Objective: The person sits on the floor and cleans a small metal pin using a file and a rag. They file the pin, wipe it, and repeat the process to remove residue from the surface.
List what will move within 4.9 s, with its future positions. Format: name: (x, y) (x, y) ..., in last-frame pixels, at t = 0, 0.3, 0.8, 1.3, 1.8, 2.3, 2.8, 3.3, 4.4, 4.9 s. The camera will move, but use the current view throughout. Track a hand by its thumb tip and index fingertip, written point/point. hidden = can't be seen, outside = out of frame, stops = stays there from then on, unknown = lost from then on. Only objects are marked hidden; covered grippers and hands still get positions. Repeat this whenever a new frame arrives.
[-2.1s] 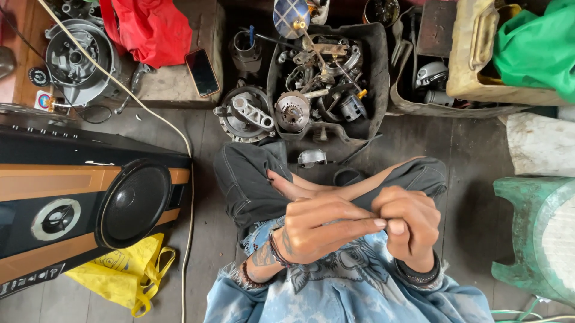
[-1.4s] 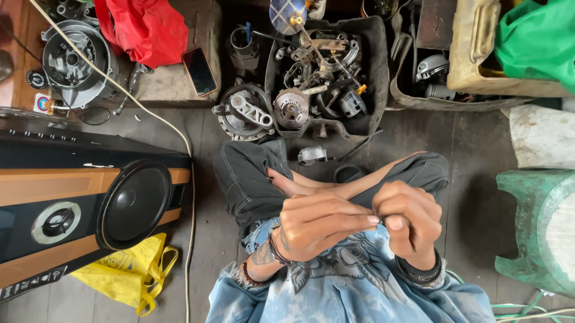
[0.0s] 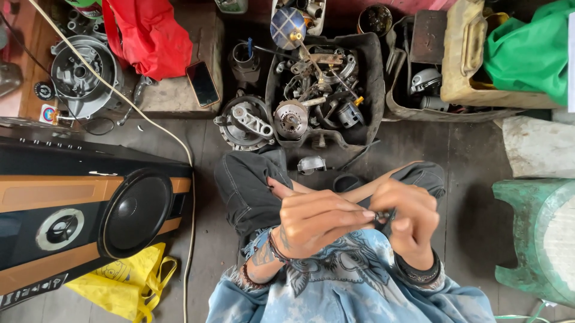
small metal pin: (379, 216) (379, 219) (376, 217) (372, 224) (369, 218) (376, 225) (376, 221) (367, 214) (374, 218) (372, 219)
left hand: (368, 218)/(369, 217) (369, 215)/(370, 219) (365, 215)/(366, 217) (362, 219)/(369, 223) (359, 217)/(360, 221) (371, 219)/(373, 225) (366, 216)/(376, 222) (350, 210)/(357, 213) (369, 214)/(369, 214) (370, 220)/(366, 200)
right hand: (396, 222)/(376, 214) (382, 217)/(374, 210) (373, 217)/(372, 205) (382, 209)/(369, 226) (373, 217)/(367, 206) (385, 210)/(369, 228) (382, 219)/(366, 216) (369, 219)/(361, 200) (381, 218)/(373, 208) (381, 215)/(379, 209)

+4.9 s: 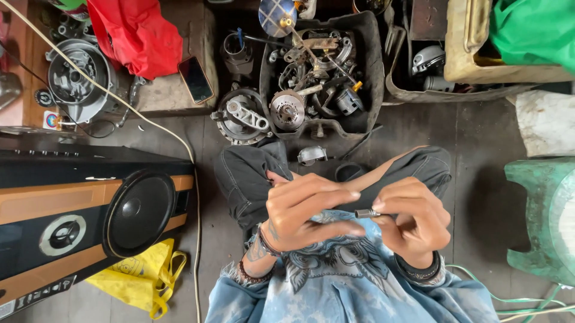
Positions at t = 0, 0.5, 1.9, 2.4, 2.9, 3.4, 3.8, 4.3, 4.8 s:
small metal pin: (367, 214) (358, 204) (370, 220) (366, 223) (360, 203) (361, 213) (362, 216) (363, 221) (364, 214)
left hand: (362, 216)/(358, 196) (347, 208)/(350, 208) (367, 231)/(363, 207) (360, 230)/(356, 216) (345, 197)/(348, 198) (356, 206)/(358, 207) (349, 206)/(356, 211) (366, 214)/(360, 215) (352, 208)/(359, 210)
right hand: (375, 210)/(374, 202) (363, 205)/(357, 195) (377, 217)/(385, 216) (378, 215)/(384, 217) (366, 198)/(363, 200) (366, 210)/(363, 202) (369, 209)/(366, 217) (367, 222)/(367, 210) (368, 213)/(369, 216)

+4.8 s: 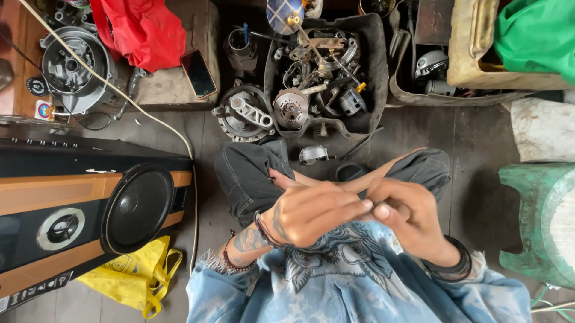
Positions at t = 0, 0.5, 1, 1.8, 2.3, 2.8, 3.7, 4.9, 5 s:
small metal pin: (372, 209) (373, 213) (366, 205) (382, 222) (372, 216) (371, 219) (359, 198) (315, 159) (321, 159)
left hand: (362, 202)/(368, 204) (373, 208)/(373, 212) (362, 199)/(360, 202) (375, 218)/(380, 220) (364, 211)/(368, 214) (368, 218)/(367, 213) (357, 205)/(353, 196) (309, 163)/(319, 154) (315, 163)/(324, 154)
right hand: (376, 208)/(374, 212) (380, 211)/(371, 203) (371, 205)/(365, 195) (390, 223)/(371, 215) (378, 217)/(368, 215) (368, 218)/(376, 207) (361, 200)/(359, 191) (373, 150)/(373, 147) (363, 150)/(363, 147)

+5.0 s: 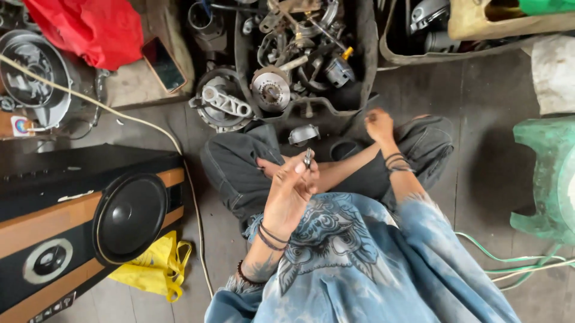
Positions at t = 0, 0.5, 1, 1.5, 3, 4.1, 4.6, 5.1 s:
small metal pin: (308, 159) (325, 165) (332, 169) (328, 209) (317, 221) (318, 229) (335, 238) (358, 220)
gray long-handled brush: (357, 117) (362, 112) (391, 113) hidden (363, 150) hidden outside hidden
left hand: (302, 166)/(312, 152) (320, 174)/(330, 159) (327, 175)/(339, 165) (334, 219)/(324, 206) (317, 225)/(310, 217) (314, 228)/(309, 221) (325, 244)/(317, 231) (351, 225)/(347, 214)
right hand: (365, 119)/(366, 116) (354, 118)/(356, 114) (391, 115)/(400, 104) (375, 217)/(373, 200) (367, 136)/(359, 138) (344, 187)/(335, 192) (355, 174)/(346, 163) (388, 193)/(372, 216)

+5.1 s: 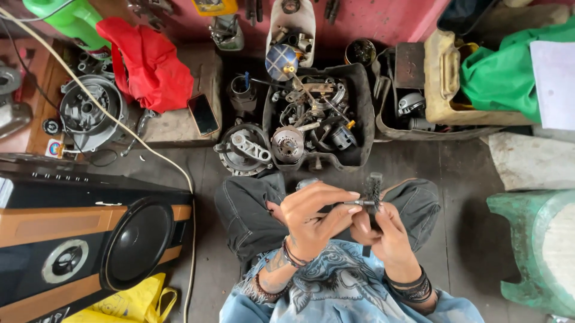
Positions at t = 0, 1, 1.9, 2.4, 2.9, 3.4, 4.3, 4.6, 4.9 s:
small metal pin: (360, 203) (373, 191) (350, 176) (353, 195) (349, 178) (350, 193) (355, 192) (360, 202) (364, 195)
gray long-handled brush: (372, 214) (378, 204) (349, 207) (363, 200) (369, 211) (359, 198) (364, 195) (369, 194) (376, 211)
left hand: (355, 210)/(353, 197) (367, 194)/(366, 189) (347, 184)/(346, 175) (350, 195)/(352, 190) (343, 186)/(344, 178) (344, 196)/(347, 190) (350, 196)/(352, 188) (355, 207)/(355, 199) (362, 200)/(362, 191)
right hand: (380, 207)/(368, 229) (380, 203)/(370, 206) (370, 206)/(355, 214) (366, 203)/(359, 200) (379, 207)/(361, 214) (361, 201)/(359, 190) (367, 204)/(364, 188) (375, 188)/(357, 198) (383, 197)/(371, 221)

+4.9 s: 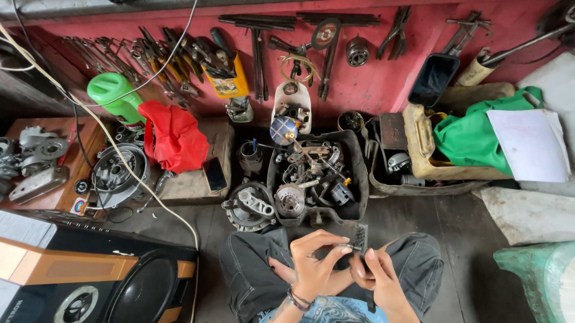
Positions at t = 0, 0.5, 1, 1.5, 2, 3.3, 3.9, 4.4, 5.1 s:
small metal pin: (348, 246) (306, 242) (331, 238) (329, 240) (325, 240) (328, 246) (341, 263) (351, 280) (350, 280)
gray long-handled brush: (365, 264) (366, 278) (348, 250) (352, 248) (348, 247) (354, 254) (385, 242) (392, 243) (391, 240)
left hand: (346, 251)/(345, 242) (332, 236)/(328, 232) (327, 251)/(321, 238) (328, 249)/(322, 238) (320, 233)/(323, 234) (325, 244)/(324, 241) (342, 268)/(342, 255) (350, 286)/(349, 275) (350, 287)/(350, 278)
right hand: (369, 250)/(362, 274) (371, 262)/(369, 286) (343, 254)/(339, 240) (346, 256)/(345, 244) (353, 247)/(333, 268) (353, 254)/(341, 267) (371, 248)/(374, 249) (367, 261)/(376, 268) (372, 254)/(380, 264)

